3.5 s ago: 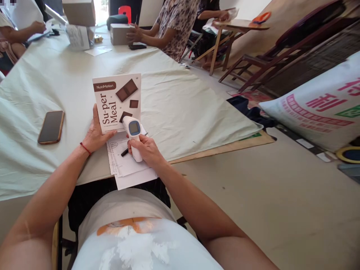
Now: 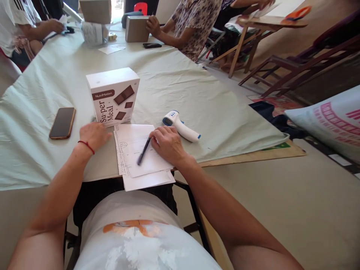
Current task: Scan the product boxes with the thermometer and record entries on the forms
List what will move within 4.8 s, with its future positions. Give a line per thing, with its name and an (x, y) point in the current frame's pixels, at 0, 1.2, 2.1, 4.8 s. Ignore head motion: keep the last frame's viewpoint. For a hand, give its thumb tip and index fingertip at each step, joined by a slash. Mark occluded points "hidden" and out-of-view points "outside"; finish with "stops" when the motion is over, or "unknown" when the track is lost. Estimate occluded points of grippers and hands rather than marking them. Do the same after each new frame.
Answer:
black pen: (144, 150) (161, 86) (136, 120) (139, 124)
left hand: (112, 134)/(104, 135) (137, 170)/(124, 137) (135, 167)/(122, 139) unknown
right hand: (153, 136)/(149, 138) (128, 106)/(129, 107) (119, 122)/(119, 120) (125, 128)/(126, 129)

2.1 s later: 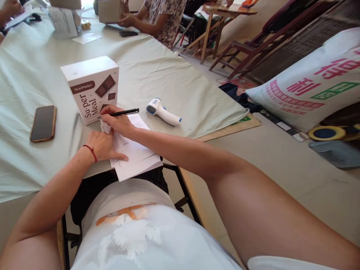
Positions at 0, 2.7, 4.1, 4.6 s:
right hand: (104, 117)/(103, 116) (111, 123)/(112, 124) stops

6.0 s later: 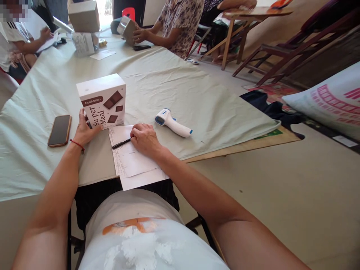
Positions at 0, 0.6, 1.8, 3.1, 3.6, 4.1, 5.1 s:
white Super Meal box: (103, 103) (123, 109) (129, 110) (128, 110) (124, 106) (127, 111) (102, 104)
white and blue infrared thermometer: (173, 124) (173, 124) (150, 148) (150, 146) (188, 156) (176, 117) (175, 129)
left hand: (103, 128)/(90, 110) (117, 124)/(114, 122) (126, 133)/(120, 127) (125, 133)/(120, 127) (121, 131)/(121, 126) (128, 140)/(117, 125) (101, 131)/(88, 120)
right hand: (135, 137)/(131, 138) (133, 145)/(134, 144) (145, 150)/(141, 149) (140, 153)/(142, 151) (169, 177)/(166, 171) (170, 127)/(175, 119) (142, 139)/(140, 141)

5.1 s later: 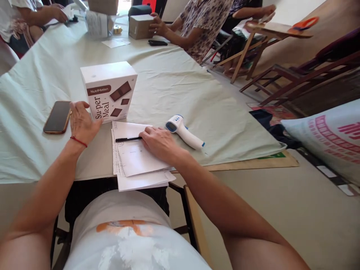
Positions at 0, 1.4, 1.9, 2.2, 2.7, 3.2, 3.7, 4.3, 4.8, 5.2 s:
black pen: (129, 139) (126, 106) (141, 117) (137, 120) stops
left hand: (103, 122)/(90, 108) (154, 176)/(144, 162) (142, 162)/(135, 145) (134, 158)/(121, 139) stops
right hand: (145, 138)/(142, 140) (112, 118)/(110, 116) (125, 123)/(126, 123) (123, 126)/(124, 126) stops

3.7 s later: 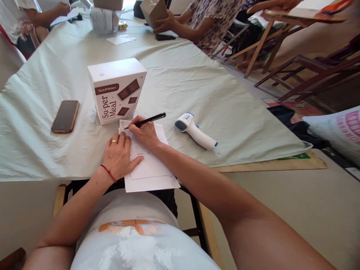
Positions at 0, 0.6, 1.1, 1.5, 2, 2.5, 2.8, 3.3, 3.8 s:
black pen: (145, 121) (144, 121) (145, 120) (146, 120) (145, 121) (146, 120) (146, 120) (154, 149) (149, 152)
left hand: (141, 156)/(128, 138) (141, 156)/(129, 139) (141, 156)/(129, 139) (141, 156)/(129, 139) (141, 156)/(129, 139) (141, 156)/(129, 139) (141, 156)/(128, 138) (139, 155)/(127, 138) (136, 156)/(137, 147)
right hand: (131, 126)/(132, 127) (130, 126)/(132, 127) (131, 126)/(132, 127) (132, 126)/(133, 127) (132, 126)/(133, 127) (132, 125)/(133, 127) (132, 125)/(134, 127) (157, 135)/(149, 133) (162, 141)/(153, 140)

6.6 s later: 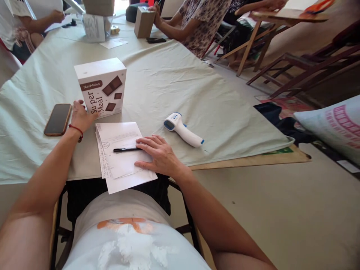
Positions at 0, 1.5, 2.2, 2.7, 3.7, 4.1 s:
black pen: (128, 150) (126, 149) (135, 148) stops
stack of paper forms: (124, 156) (122, 146) stops
right hand: (134, 162)/(135, 147) (136, 149)/(134, 148) (147, 172)/(144, 171) (141, 139)/(132, 133) (128, 156)/(125, 141) (128, 157)/(124, 141)

